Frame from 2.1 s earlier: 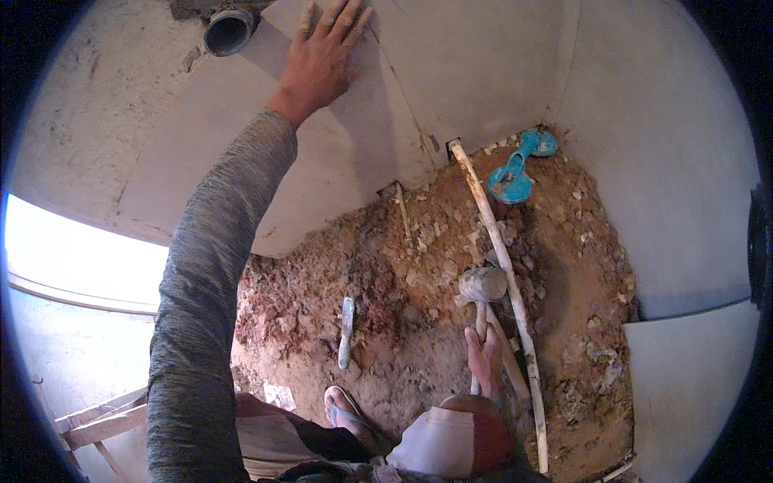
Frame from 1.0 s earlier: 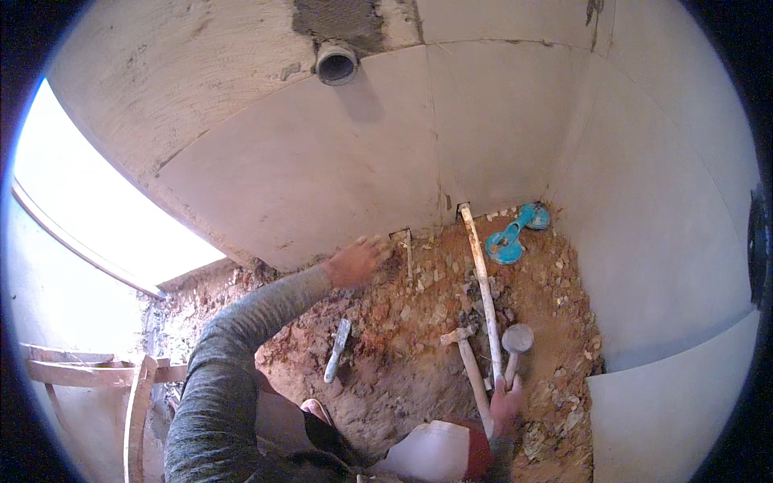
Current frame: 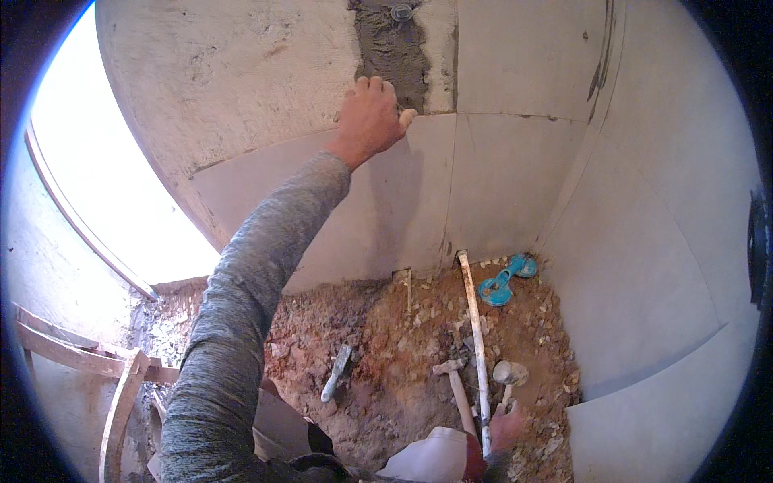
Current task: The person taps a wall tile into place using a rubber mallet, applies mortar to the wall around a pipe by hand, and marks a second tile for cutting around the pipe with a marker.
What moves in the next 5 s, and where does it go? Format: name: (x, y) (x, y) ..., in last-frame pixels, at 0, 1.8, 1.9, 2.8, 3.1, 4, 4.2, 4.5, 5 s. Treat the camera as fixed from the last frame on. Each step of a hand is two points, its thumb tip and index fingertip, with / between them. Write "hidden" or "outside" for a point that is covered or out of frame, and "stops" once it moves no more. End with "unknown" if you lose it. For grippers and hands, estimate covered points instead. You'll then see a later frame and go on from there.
left hand: (413, 111)/(389, 91) (343, 262)/(335, 261) (343, 263)/(335, 261) (276, 345)/(282, 348) (267, 330)/(268, 333) (256, 340)/(242, 325) (244, 345)/(234, 341) (228, 384)/(218, 370) outside
right hand: (501, 408)/(512, 404) (483, 383)/(483, 381) (481, 382)/(481, 380) (448, 330)/(445, 327) (441, 320)/(443, 319) (421, 334)/(427, 335) (417, 336)/(423, 338) (432, 338)/(441, 350) (549, 416)/(548, 399)

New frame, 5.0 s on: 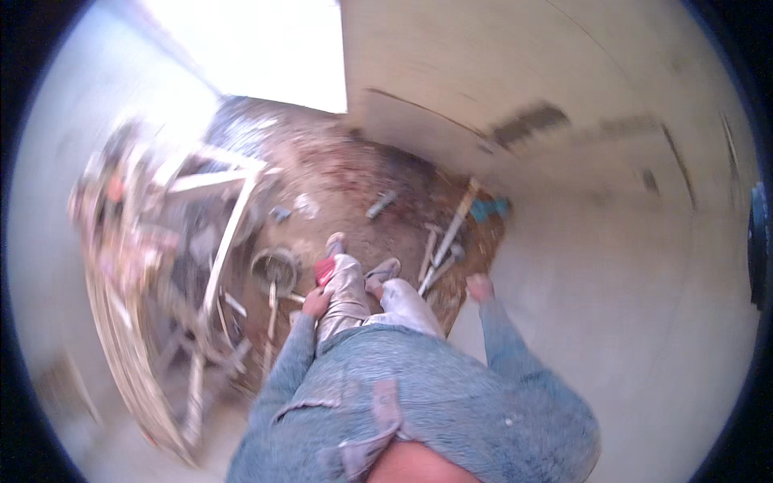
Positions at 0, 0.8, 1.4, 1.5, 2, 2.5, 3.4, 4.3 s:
large beige tile: (513, 332) (513, 332) (513, 332) (513, 332) (513, 332) (513, 332) (518, 388) (517, 389)
left hand: (332, 289)/(328, 285) (313, 265)/(313, 262) (343, 286)/(342, 283) (348, 291)/(347, 288) (363, 279)/(369, 271) (490, 305)/(494, 301) (517, 326)/(524, 321) (508, 327)/(505, 326)
right hand: (465, 286)/(468, 281) (397, 370)/(392, 373) (407, 373)/(403, 375) (415, 378)/(409, 380) (433, 395)/(431, 398) (453, 421)/(453, 426) (441, 418)/(448, 424) (435, 429)/(434, 428)

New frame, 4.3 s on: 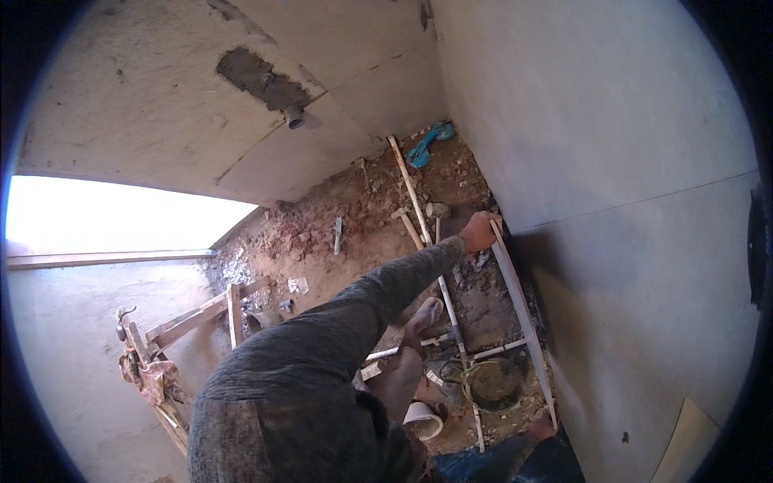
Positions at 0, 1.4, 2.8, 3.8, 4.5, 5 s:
large beige tile: (527, 316) (336, 341) (276, 308) (222, 162) (212, 150) (210, 143)
left hand: (501, 231)/(496, 232) (218, 308)/(218, 309) (146, 284)/(150, 285) (101, 215)/(106, 211) (103, 206)/(108, 202) (114, 203)/(113, 203)
right hand: (551, 409)/(552, 408) (484, 425)/(492, 413) (503, 321)/(513, 314) (411, 105)/(455, 102) (356, 80)/(399, 66) (344, 71)/(394, 53)

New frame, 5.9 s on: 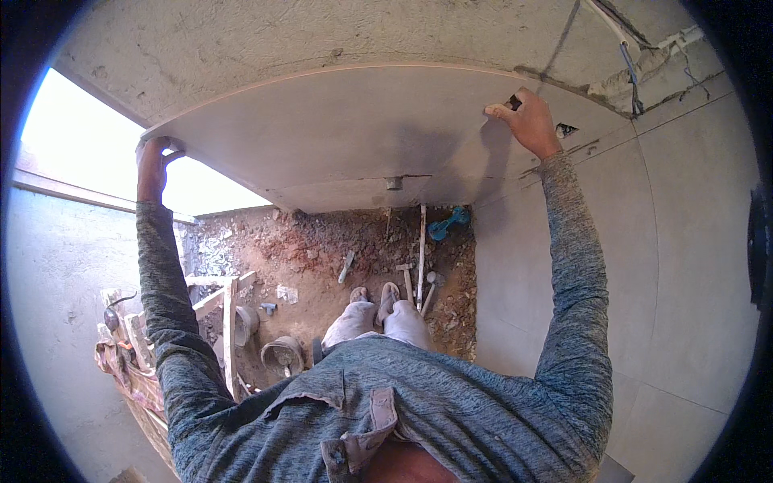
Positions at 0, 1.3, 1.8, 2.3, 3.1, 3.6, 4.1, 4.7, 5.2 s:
large beige tile: (344, 130) (331, 123) (317, 130) (311, 117) (304, 110) (357, 118) (342, 112) (348, 108) (348, 100)
left hand: (167, 140)/(173, 141) (167, 118)/(163, 120) (162, 124)/(159, 123) (162, 117)/(159, 119) (155, 119)/(154, 115) (159, 117)/(159, 115) (157, 126)/(157, 123) (163, 118)/(167, 115) (170, 103)/(177, 96)
right hand: (488, 110)/(513, 109) (446, 169)/(451, 166) (394, 188)/(398, 188) (354, 203)/(351, 206) (372, 196)/(373, 195) (435, 160)/(446, 158) (432, 148)/(442, 146) (427, 184)/(424, 176) (431, 171)/(426, 171)

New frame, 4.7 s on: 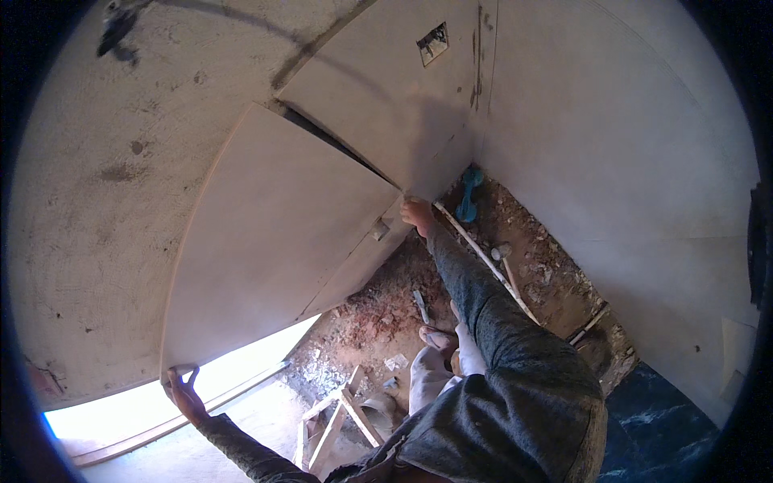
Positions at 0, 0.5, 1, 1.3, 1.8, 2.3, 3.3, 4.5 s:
large beige tile: (278, 229) (274, 220) (249, 232) (243, 253) (247, 255) (253, 239) (249, 245) (248, 258)
left hand: (172, 370)/(174, 360) (166, 357)/(167, 343) unknown
right hand: (409, 203)/(400, 200) (403, 187)/(401, 190) (396, 197)/(394, 191) (391, 202)/(387, 201) (383, 210)/(380, 204) (385, 205)/(381, 200) (383, 208)/(380, 203) (393, 207)/(393, 199)

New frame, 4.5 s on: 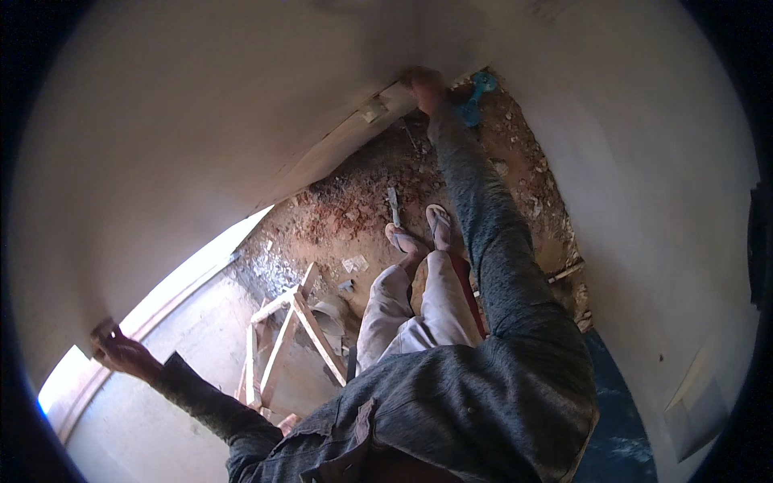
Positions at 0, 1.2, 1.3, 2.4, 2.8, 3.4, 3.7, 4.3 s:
large beige tile: (193, 133) (208, 152) (194, 164) (152, 273) (173, 187) (172, 162) (185, 167) (181, 170)
left hand: (95, 333)/(92, 324) (93, 322)/(89, 336) (91, 324)/(90, 338) (91, 317)/(94, 326) (137, 337)/(139, 341) (417, 320)/(436, 312) (373, 354)/(378, 355) (283, 459)/(285, 457)
right hand: (400, 85)/(403, 76) (451, 73)/(452, 74) (433, 70)/(436, 71) (87, 152)/(60, 91) unknown

